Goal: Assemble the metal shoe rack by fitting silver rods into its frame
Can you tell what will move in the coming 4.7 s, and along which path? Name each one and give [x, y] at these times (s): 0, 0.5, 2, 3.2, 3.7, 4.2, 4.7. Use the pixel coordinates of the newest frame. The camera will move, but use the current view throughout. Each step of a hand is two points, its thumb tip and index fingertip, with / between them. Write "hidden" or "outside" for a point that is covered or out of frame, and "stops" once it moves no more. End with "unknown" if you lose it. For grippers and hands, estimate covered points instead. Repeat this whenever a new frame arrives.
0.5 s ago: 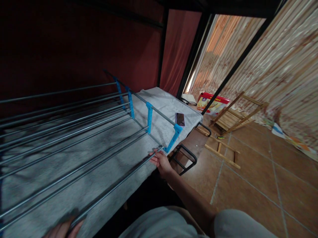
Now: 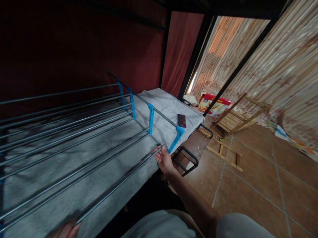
silver metal rod: [121, 182] [111, 188] [128, 173] outside [104, 179] [111, 176] [78, 197]
right hand: [162, 145]/[159, 148] [157, 144]/[157, 146] [146, 160]/[147, 157] [56, 149]/[54, 138] [100, 186]/[88, 189] [119, 176]/[108, 179] [149, 150]/[154, 141]

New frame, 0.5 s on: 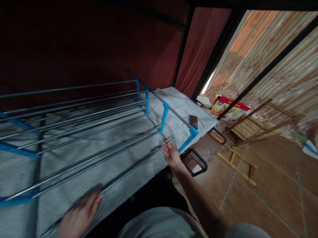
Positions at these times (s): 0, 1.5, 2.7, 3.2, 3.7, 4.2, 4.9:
silver metal rod: [122, 177] [138, 166] outside [117, 167] [123, 165] [94, 178] [99, 182]
left hand: [99, 199]/[101, 193] [100, 197]/[108, 184] [86, 194]/[88, 182] [87, 192]/[88, 188] [77, 192]/[79, 195] [58, 208]/[54, 207] [72, 203]/[68, 201]
right hand: [167, 142]/[167, 144] [155, 156]/[156, 153] [88, 133]/[86, 123] [114, 173]/[103, 174] [129, 166]/[120, 167] [159, 146]/[164, 138] [154, 144]/[156, 146]

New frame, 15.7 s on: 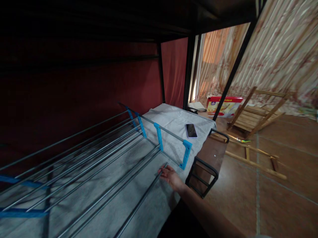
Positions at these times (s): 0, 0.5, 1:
silver metal rod: [141, 201] [137, 208] [133, 213]

